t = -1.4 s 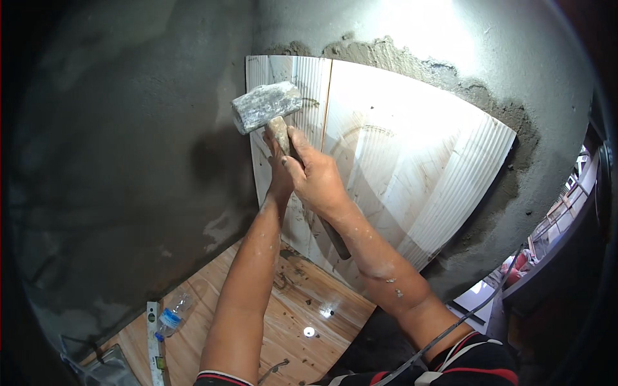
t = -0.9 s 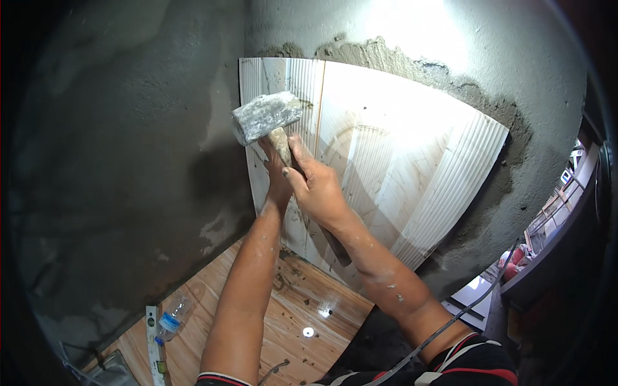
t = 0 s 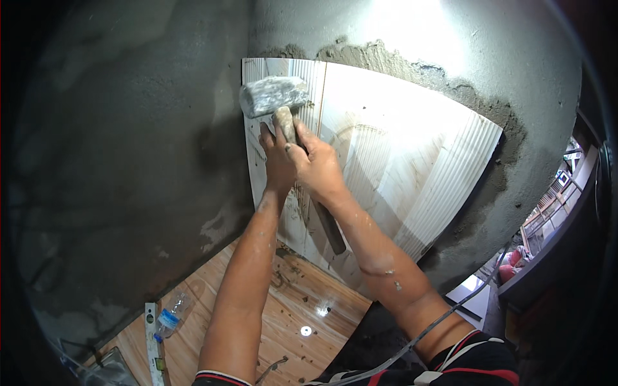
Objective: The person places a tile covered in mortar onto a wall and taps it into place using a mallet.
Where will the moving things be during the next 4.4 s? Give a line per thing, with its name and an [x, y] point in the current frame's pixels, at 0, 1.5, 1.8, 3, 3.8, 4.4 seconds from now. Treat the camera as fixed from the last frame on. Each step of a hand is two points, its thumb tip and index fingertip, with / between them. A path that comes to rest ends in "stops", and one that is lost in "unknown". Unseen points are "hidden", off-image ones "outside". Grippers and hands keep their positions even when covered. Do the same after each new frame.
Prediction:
rubber mallet with wooden handle: [280, 106] [287, 106] [289, 105] [311, 304] [313, 251] [279, 101]
left hand: [306, 141]/[280, 119] [315, 132]/[302, 114] [315, 132]/[304, 115] [295, 267]/[289, 252] [275, 138]/[252, 115] [305, 150]/[272, 133]
right hand: [288, 150]/[293, 123] [302, 145]/[306, 119] [303, 145]/[308, 118] [323, 320]/[323, 305] [325, 280]/[325, 258] [291, 135]/[299, 115]

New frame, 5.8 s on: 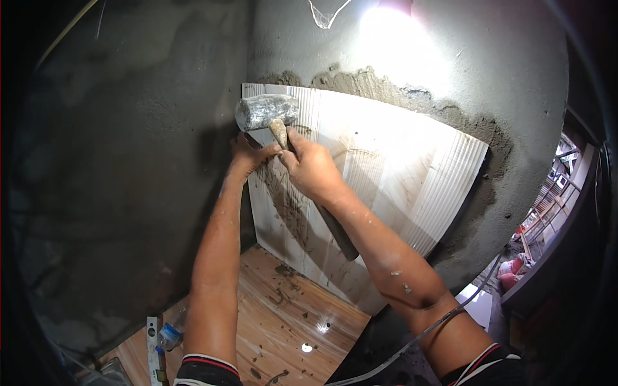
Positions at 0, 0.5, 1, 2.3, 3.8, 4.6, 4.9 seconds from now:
rubber mallet with wooden handle: [274, 120] [265, 123] [260, 123] [259, 121] [271, 128] [290, 146] [316, 255]
left hand: [275, 148]/[240, 130] [274, 148]/[241, 126] [270, 149]/[237, 128] [274, 150]/[239, 127] [280, 150]/[243, 130] [275, 155]/[255, 133] [277, 148]/[241, 143]
right hand: [281, 153]/[288, 132] [272, 154]/[278, 135] [268, 151]/[273, 132] [272, 152]/[274, 134] [282, 158]/[290, 139] [304, 188]/[309, 165] [328, 282]/[328, 257]

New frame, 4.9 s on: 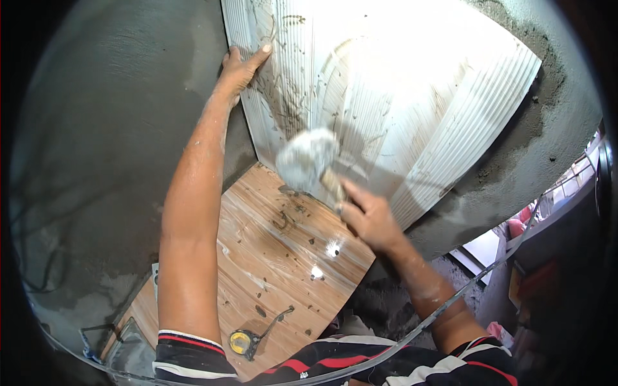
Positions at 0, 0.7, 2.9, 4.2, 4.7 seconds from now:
rubber mallet with wooden handle: [322, 172] [324, 243] [223, 84] [247, 70] [270, 177]
left hand: [272, 51]/[231, 54] [280, 166]/[281, 174] [323, 30]/[273, 33] [369, 57]/[306, 41] [328, 45]/[283, 36]
right hand: [336, 206]/[337, 174] [334, 262]/[333, 245] [236, 114]/[239, 91] [252, 114]/[261, 86] [280, 210]/[279, 183]

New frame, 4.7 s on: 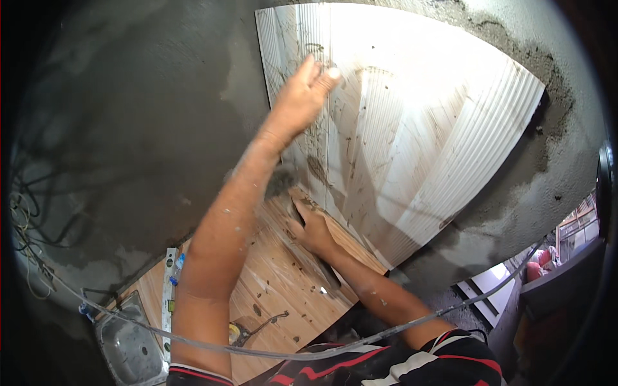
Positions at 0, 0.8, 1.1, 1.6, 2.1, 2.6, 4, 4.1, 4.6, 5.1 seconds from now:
rubber mallet with wooden handle: [287, 189] [312, 227] [287, 154] [285, 111] [284, 98] [276, 100] [275, 151] [278, 148] [289, 147] [285, 152]
left hand: [341, 74]/[305, 61] [275, 82]/[260, 52] [305, 44]/[297, 2] [312, 42]/[309, 5] [311, 42]/[308, 7] [311, 42]/[309, 7] [320, 24]/outside [321, 23]/outside [318, 28]/outside [333, 68]/[306, 13]
right hand: [290, 220]/[295, 196] [317, 249]/[322, 229] [297, 186]/[302, 167] [290, 143]/[299, 121] [291, 134]/[304, 110] [281, 132]/[293, 111] [281, 173]/[286, 158] [284, 172]/[289, 156] [295, 175]/[302, 157] [294, 179]/[301, 158]

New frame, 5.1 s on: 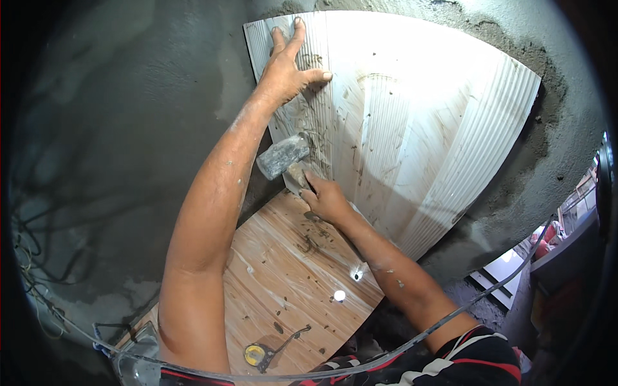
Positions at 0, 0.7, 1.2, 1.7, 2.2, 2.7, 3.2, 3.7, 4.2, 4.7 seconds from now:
rubber mallet with wooden handle: [291, 165] [300, 207] [296, 201] [305, 216] [290, 191] [273, 172] [280, 153] [271, 127] [267, 133] [322, 257]
left hand: [333, 76]/[300, 22] [319, 79]/[295, 42] [333, 74]/[303, 36] [338, 89]/[293, 63] [361, 123]/[302, 118] [364, 123]/[315, 117] [357, 126]/[310, 119] [374, 121]/[311, 97] [372, 123]/[314, 98] [343, 167]/[304, 140]
right hand: [303, 191]/[307, 169] [310, 223]/[310, 209] [309, 219]/[310, 204] [316, 234]/[316, 218] [289, 219]/[293, 209] [288, 194]/[291, 175] [287, 180]/[289, 160] [277, 160]/[286, 135] [275, 165]/[280, 144] [320, 264]/[319, 251]

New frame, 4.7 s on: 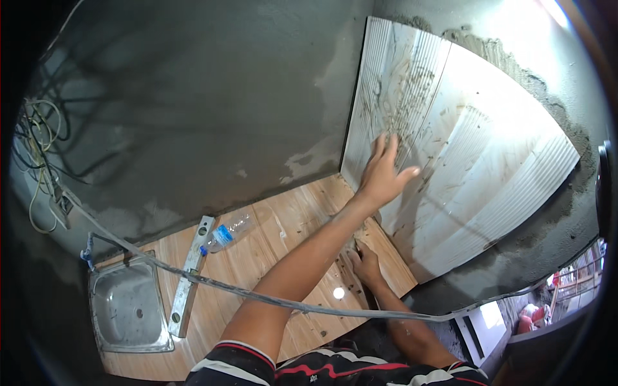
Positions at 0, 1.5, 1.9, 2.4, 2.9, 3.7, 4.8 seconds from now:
rubber mallet with wooden handle: [350, 245] [378, 66] [359, 63] [360, 62] [362, 70] [384, 72] [410, 95]
left hand: [410, 168]/[381, 134] [402, 98]/[376, 83] unknown
right hand: [346, 251]/[349, 239] [388, 86]/[389, 65] [371, 83]/[373, 65] [364, 80]/[369, 64] [366, 90]/[370, 73] [391, 97]/[399, 80] [409, 135]/[416, 110]

